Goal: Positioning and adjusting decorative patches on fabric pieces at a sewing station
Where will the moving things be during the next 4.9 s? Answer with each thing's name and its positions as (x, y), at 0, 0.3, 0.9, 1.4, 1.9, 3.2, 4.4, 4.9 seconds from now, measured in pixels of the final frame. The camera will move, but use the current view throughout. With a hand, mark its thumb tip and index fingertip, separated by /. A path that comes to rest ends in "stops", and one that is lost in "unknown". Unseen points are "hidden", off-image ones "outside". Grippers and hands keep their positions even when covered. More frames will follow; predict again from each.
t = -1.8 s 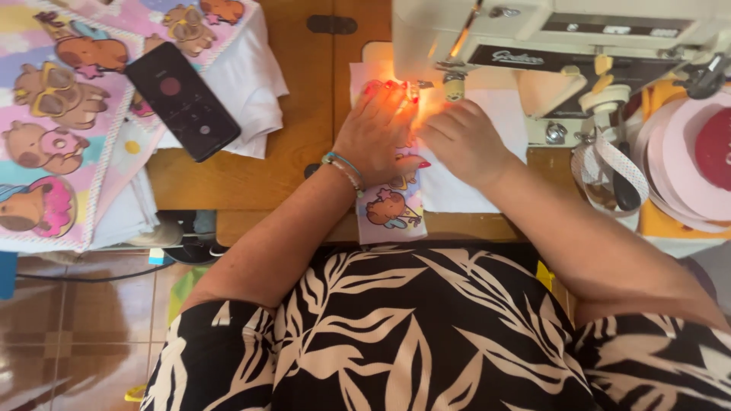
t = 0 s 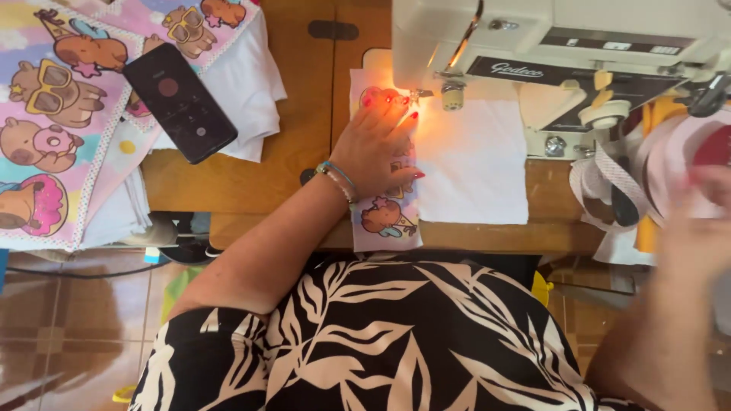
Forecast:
white cloth with pink cartoon-print strip: (436, 160) (435, 160) (435, 154) (434, 151) (434, 151) (434, 133) (432, 137) (438, 135)
left hand: (419, 179)/(417, 118) (421, 179)/(417, 117) (422, 174)/(417, 112) (415, 167)/(414, 120) (415, 164)/(414, 119) (412, 157)/(408, 121) (411, 150)/(421, 125) (406, 152)/(418, 121)
right hand: (636, 174)/(642, 176) (476, 193)/(474, 159) (462, 184)/(472, 150) (456, 186)/(462, 151) (453, 188)/(458, 154) (441, 169)/(438, 146) (544, 162)/(539, 161) outside

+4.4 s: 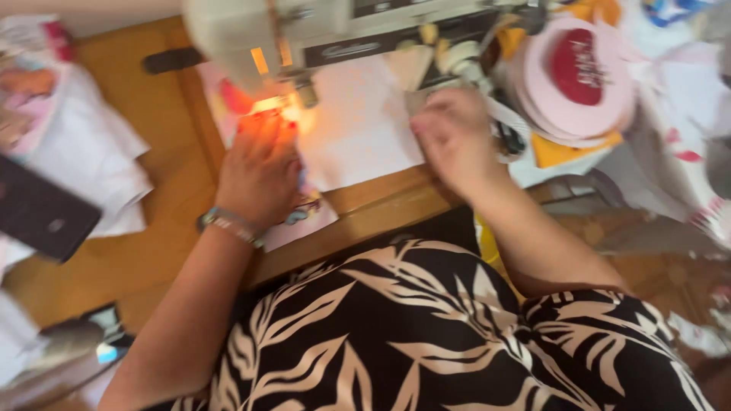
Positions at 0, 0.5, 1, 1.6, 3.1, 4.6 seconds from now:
white cloth with pink cartoon-print strip: (314, 137) (319, 133) (320, 126) (315, 125) (310, 112) (308, 103)
left hand: (299, 157)/(298, 130) (296, 160)/(293, 127) (298, 164)/(294, 130) (320, 162)/(294, 119) (295, 147)/(289, 127) (305, 148)/(289, 119)
right hand: (425, 123)/(419, 125) (597, 58)/(599, 59) unknown

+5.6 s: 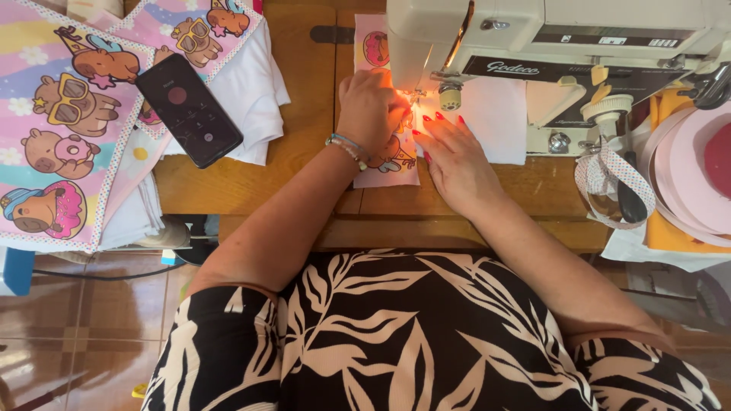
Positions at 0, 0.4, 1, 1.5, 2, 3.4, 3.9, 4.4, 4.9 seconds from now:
left hand: (404, 109)/(403, 114) (391, 142)/(395, 118) (387, 116)/(385, 120) (423, 207)/(426, 210) (378, 198)/(375, 211) (378, 203)/(378, 206) (382, 201)/(381, 206) (393, 158)/(394, 149) (414, 178)/(414, 131)
right hand: (434, 154)/(417, 138) (429, 154)/(418, 137) (439, 155)/(430, 141) (432, 208)/(436, 201) outside unknown

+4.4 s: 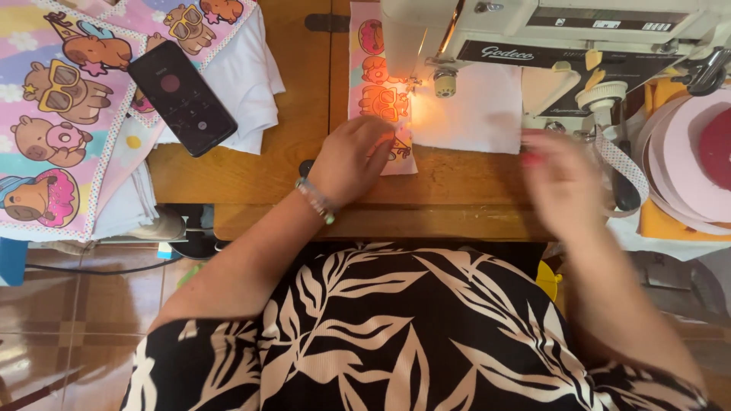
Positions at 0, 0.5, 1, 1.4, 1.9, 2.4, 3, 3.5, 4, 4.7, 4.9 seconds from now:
white cloth with pink cartoon-print strip: (432, 97) (433, 94) (434, 95) (434, 91) (434, 86) (433, 83) (431, 80) (431, 80) (432, 81) (430, 91) (431, 88)
left hand: (391, 141)/(393, 132) (412, 163)/(413, 115) (410, 164)/(412, 118) (410, 160)/(410, 115) (410, 149)/(411, 109) (409, 139)/(413, 100) (408, 134)/(412, 100) (404, 132)/(412, 101) (404, 133)/(411, 105) (401, 126)/(416, 113) (405, 125)/(420, 112)
right hand: (542, 157)/(535, 139) (425, 155)/(426, 118) (425, 155)/(430, 118) (424, 160)/(427, 127) (424, 153)/(431, 122) (424, 149)/(433, 117) (415, 115)/(416, 117) (419, 114)/(421, 117) (413, 123)/(417, 124) outside outside

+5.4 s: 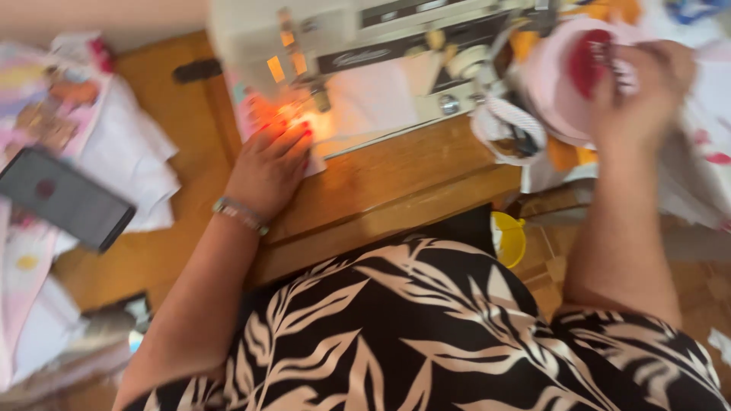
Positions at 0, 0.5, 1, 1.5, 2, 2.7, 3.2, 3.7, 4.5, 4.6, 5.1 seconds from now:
white cloth with pink cartoon-print strip: (324, 110) (318, 105) (319, 106) (314, 98) (314, 97) (313, 93) (311, 87) stops
left hand: (303, 153)/(312, 139) (300, 157)/(307, 142) (302, 155)/(310, 140) (317, 176)/(313, 148) (322, 176)/(313, 143) (319, 168)/(307, 135) (316, 162)/(305, 131) (314, 160)/(302, 124) (309, 159)/(303, 124) stops
right hand: (604, 78)/(605, 57) (337, 160)/(337, 157) (318, 160)/(322, 166) (334, 149)/(334, 140) (337, 156)/(336, 128) (337, 147)/(336, 119) (337, 140)/(340, 113) (337, 134)/(344, 111) (340, 131)/(341, 100) stops

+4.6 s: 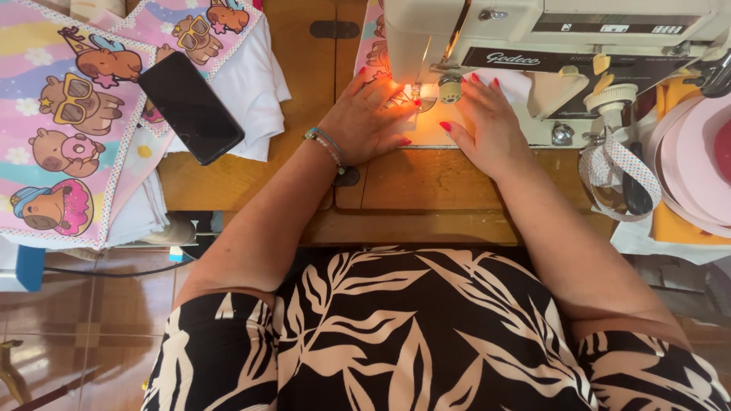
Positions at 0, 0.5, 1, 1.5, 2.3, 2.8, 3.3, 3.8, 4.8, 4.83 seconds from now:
black smartphone: (191, 108) (191, 108) (191, 108) (191, 109) (332, 177) (342, 178) (348, 178) (362, 151) (348, 150) (348, 151)
left hand: (408, 142)/(414, 108) (404, 141)/(415, 108) (354, 155)/(347, 122) (208, 140)/(161, 120) (260, 132)/(336, 116) (277, 127)/(357, 131) (288, 121)/(369, 133) (357, 178)/(347, 135) (342, 189)/(341, 143) (341, 190)/(340, 143)
right hand: (446, 125)/(458, 98) (445, 124)/(458, 94) (454, 121)/(459, 100) (260, 134)/(261, 128) (364, 191)/(348, 176) (378, 219)/(355, 189) (372, 228)/(344, 189) (377, 205)/(361, 169) stops

